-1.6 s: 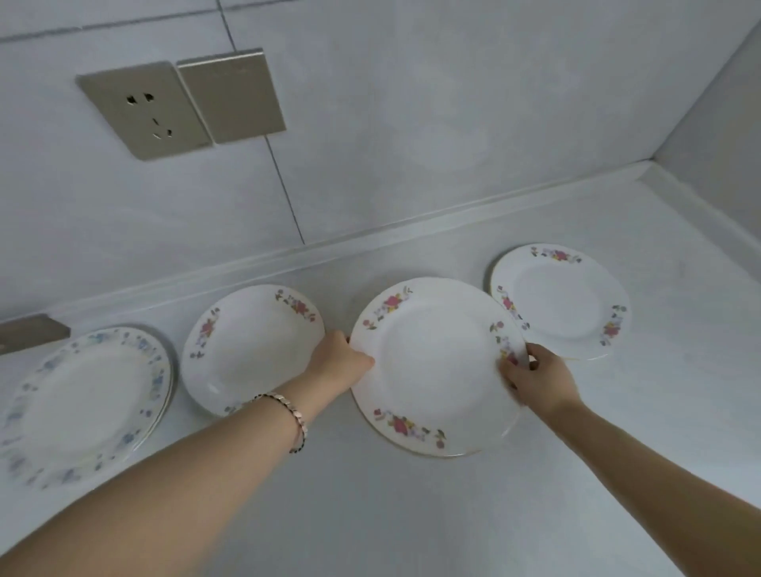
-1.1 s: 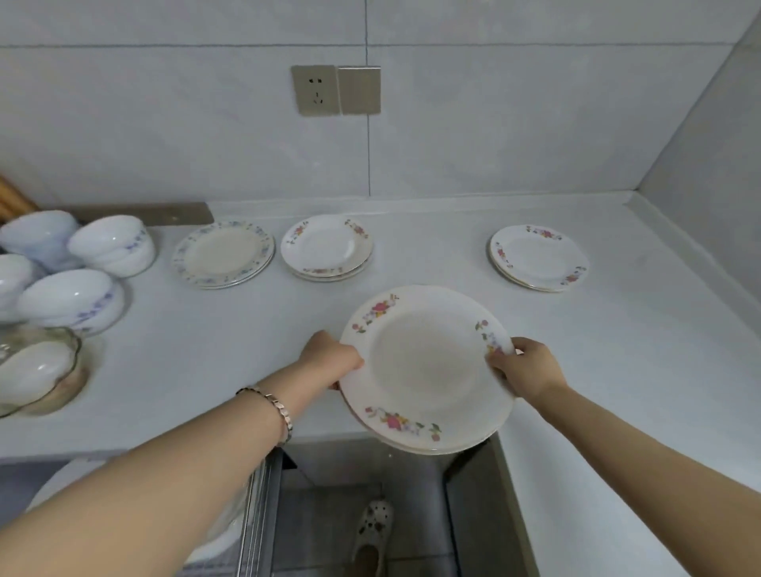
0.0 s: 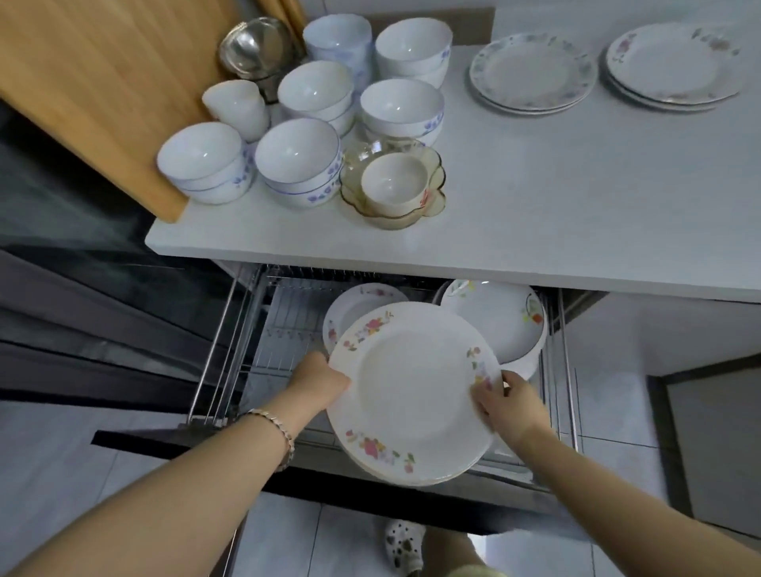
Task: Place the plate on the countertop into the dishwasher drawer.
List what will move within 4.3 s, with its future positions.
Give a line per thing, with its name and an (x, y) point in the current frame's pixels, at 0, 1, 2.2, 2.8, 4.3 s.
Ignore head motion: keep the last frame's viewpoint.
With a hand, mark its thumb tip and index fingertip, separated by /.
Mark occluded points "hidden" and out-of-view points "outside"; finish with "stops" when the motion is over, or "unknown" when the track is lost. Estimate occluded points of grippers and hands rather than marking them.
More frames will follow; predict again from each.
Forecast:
large pink-flowered plate stack: (414, 393) (367, 328) (365, 319) stops
left hand: (344, 378)/(344, 379) (333, 307)/(336, 296) (386, 328)/(392, 338) outside outside
right hand: (481, 382)/(480, 382) (404, 337)/(410, 348) (432, 374)/(441, 375) outside outside

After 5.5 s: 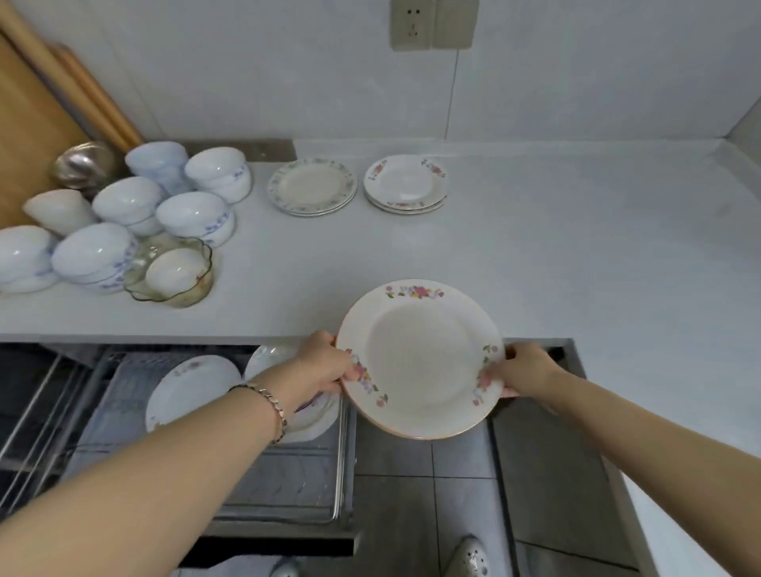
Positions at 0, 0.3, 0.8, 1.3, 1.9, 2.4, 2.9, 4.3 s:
pink-flowered plate stack: (420, 358) (242, 431) (155, 425) (182, 401) (189, 399) (189, 399) (192, 383) (192, 383)
left hand: (357, 378)/(353, 355) (188, 453)/(195, 423) (110, 448)/(114, 430) (148, 412)/(149, 404) (155, 399)/(169, 378) (153, 401)/(157, 382) (246, 366)/(249, 373) (383, 196)/(373, 204)
right hand: (485, 379)/(480, 371) (326, 440)/(325, 437) (218, 431)/(230, 428) (218, 422)/(224, 420) (216, 421)/(222, 411) (216, 414)/(239, 420) (294, 395)/(310, 393) (441, 182)/(453, 199)

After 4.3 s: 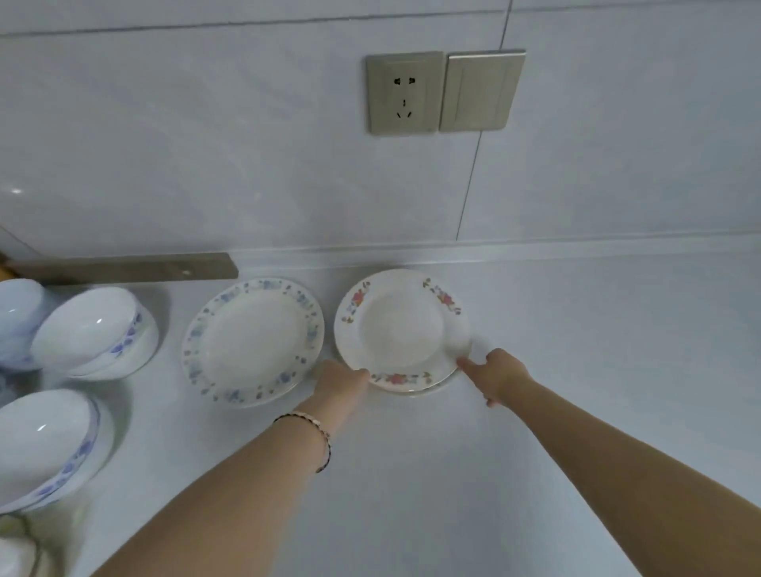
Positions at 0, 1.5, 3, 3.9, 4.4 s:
deep pink-flowered plate stack: (402, 330) outside outside outside outside
left hand: (365, 370)/(349, 371) outside outside outside outside
right hand: (459, 353)/(479, 370) outside outside outside outside

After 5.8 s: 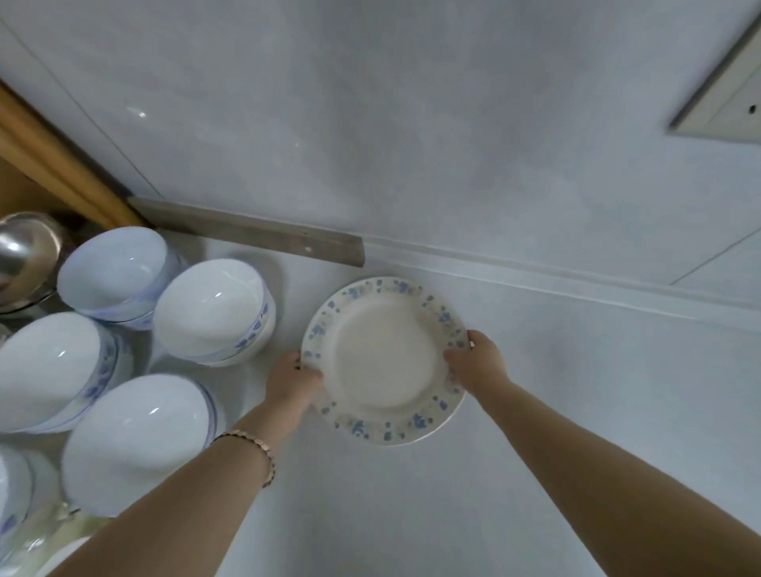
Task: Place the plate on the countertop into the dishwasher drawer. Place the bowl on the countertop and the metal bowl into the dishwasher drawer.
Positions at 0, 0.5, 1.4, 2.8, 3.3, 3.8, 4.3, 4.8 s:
blue-flowered plate stack: (384, 359) (451, 454) outside outside outside outside outside outside
amber glass dish with small white bowl: (57, 550) (57, 550) (57, 550) (57, 550) (57, 550) (57, 550) (57, 550) outside
left hand: (313, 380)/(325, 374) (366, 475)/(369, 452) outside outside outside/(132, 573) (123, 574)/(147, 575) outside outside
right hand: (449, 354)/(451, 343) (540, 464)/(525, 436) outside outside outside outside outside outside

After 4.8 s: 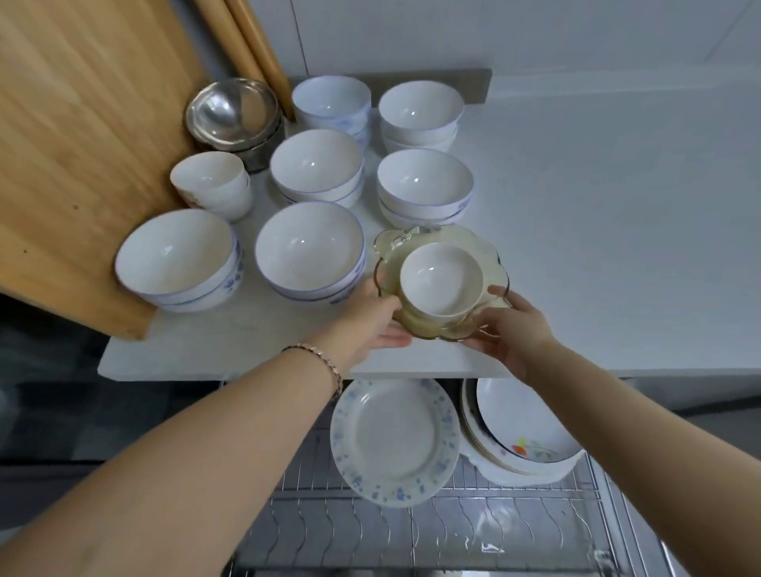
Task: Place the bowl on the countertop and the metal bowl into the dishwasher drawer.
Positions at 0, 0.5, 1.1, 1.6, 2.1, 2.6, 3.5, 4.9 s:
amber glass dish with small white bowl: (441, 283) (405, 478) (270, 424) (285, 410) (282, 406) (287, 409) stops
blue-rimmed white bowl stack: (310, 251) (310, 251) (310, 251) (310, 251) (310, 251) (310, 251) (559, 533) (582, 544)
left hand: (400, 304)/(394, 273) (347, 526)/(350, 473) (199, 453)/(201, 444) (202, 457)/(212, 456) (202, 456)/(212, 454) (268, 282)/(267, 285) (507, 541)/(496, 485) (468, 524)/(482, 520)
right hand: (473, 328)/(480, 289) (460, 511)/(449, 457) (288, 466)/(297, 442) (308, 428)/(313, 419) (302, 428)/(313, 432) (328, 260)/(346, 280) outside/(594, 527) (609, 505)/(588, 487)

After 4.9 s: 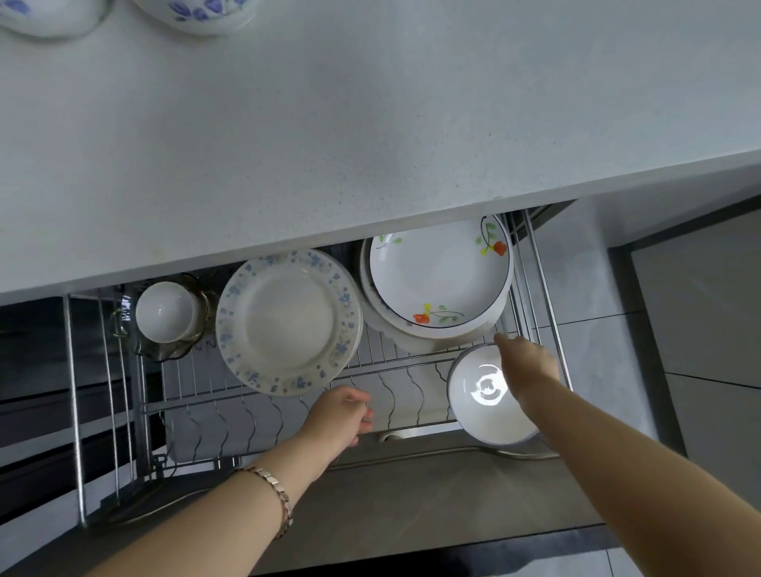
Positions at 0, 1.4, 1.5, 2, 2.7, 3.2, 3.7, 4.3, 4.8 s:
blue-rimmed white bowl stack: (492, 395) (478, 393) (476, 392) (476, 392) hidden hidden hidden hidden hidden
blue-patterned white bowl stack: (200, 14) outside outside (343, 336) (509, 405) (508, 403) (507, 414) stops
left hand: (356, 403)/(373, 397) outside outside/(20, 163) (269, 358)/(284, 300) (459, 405)/(454, 361) (461, 405)/(471, 354) (416, 357)/(427, 355) outside outside
right hand: (522, 355)/(504, 341) (196, 9)/(231, 19) (215, 52)/(229, 57) (419, 356)/(402, 323) (566, 388)/(541, 355) (538, 356)/(510, 339) (496, 339)/(484, 328) outside outside

